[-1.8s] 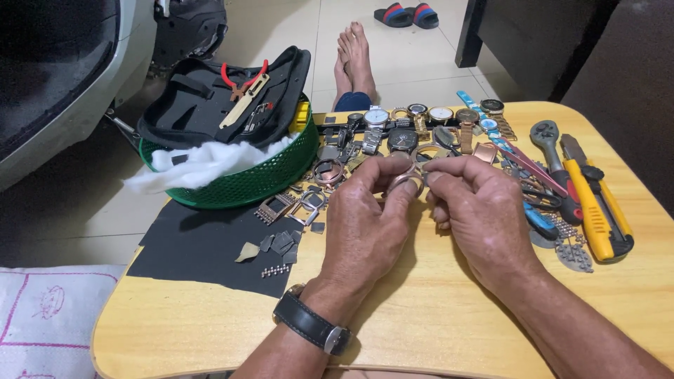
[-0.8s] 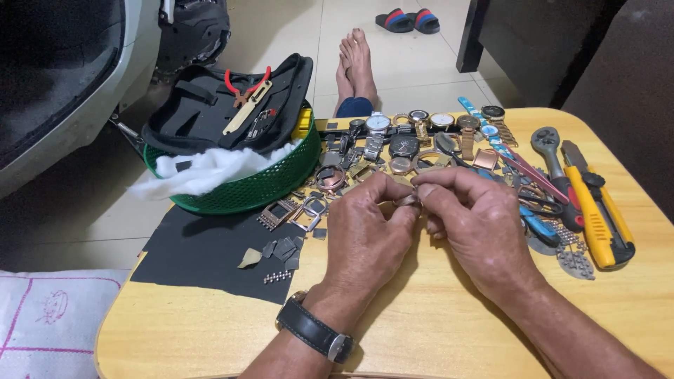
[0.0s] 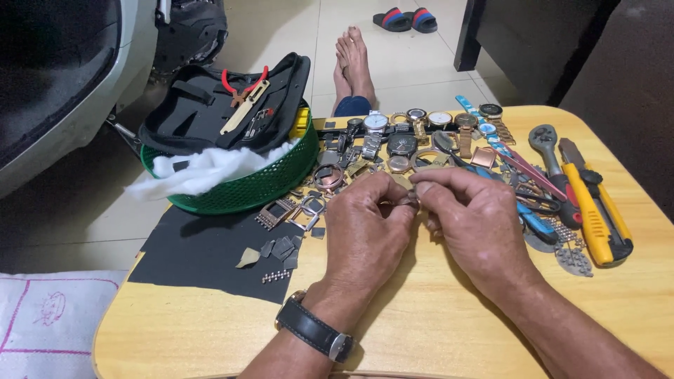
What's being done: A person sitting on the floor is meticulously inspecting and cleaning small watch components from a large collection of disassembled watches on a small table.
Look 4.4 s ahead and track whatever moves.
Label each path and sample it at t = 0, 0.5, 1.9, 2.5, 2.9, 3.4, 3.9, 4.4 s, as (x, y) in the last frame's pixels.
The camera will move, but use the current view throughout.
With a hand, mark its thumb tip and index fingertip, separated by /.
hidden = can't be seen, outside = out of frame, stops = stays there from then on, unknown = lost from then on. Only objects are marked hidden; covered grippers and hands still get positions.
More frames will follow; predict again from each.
right hand: (422, 193)/(413, 181) (417, 196)/(409, 187) (427, 193)/(427, 175) (419, 199)/(414, 190) (414, 203)/(408, 191) (421, 198)/(417, 185) stops

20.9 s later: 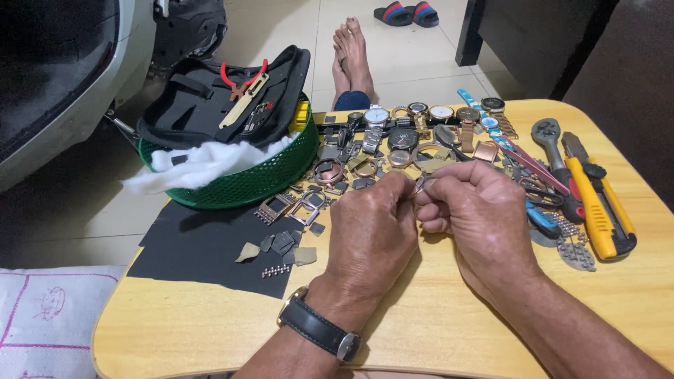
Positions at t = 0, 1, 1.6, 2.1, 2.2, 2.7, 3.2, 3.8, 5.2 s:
right hand: (434, 187)/(431, 176) (438, 187)/(435, 176) (432, 190)/(429, 178) (434, 190)/(433, 177) (430, 194)/(427, 182) (431, 198)/(429, 182) (435, 194)/(430, 177) (444, 187)/(444, 173) (440, 192)/(431, 179)

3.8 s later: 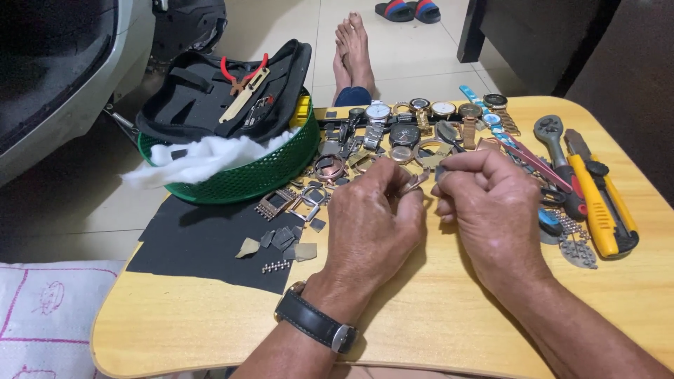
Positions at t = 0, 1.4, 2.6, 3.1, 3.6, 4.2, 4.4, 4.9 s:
rose-gold watch case: (414, 182) (410, 187) (412, 187) (408, 197) stops
small dark sandpaper piece: (439, 173) (427, 182) (436, 179) hidden hidden hidden hidden hidden
left hand: (411, 197)/(410, 194) (414, 199)/(409, 197) (412, 197)/(413, 195) (411, 202)/(410, 209) stops
right hand: (445, 181)/(445, 167) (441, 186)/(432, 174) (445, 181)/(440, 169) (433, 189)/(425, 178) (431, 189)/(423, 177) (430, 190)/(420, 180) (429, 187)/(421, 175) (432, 191)/(422, 182)

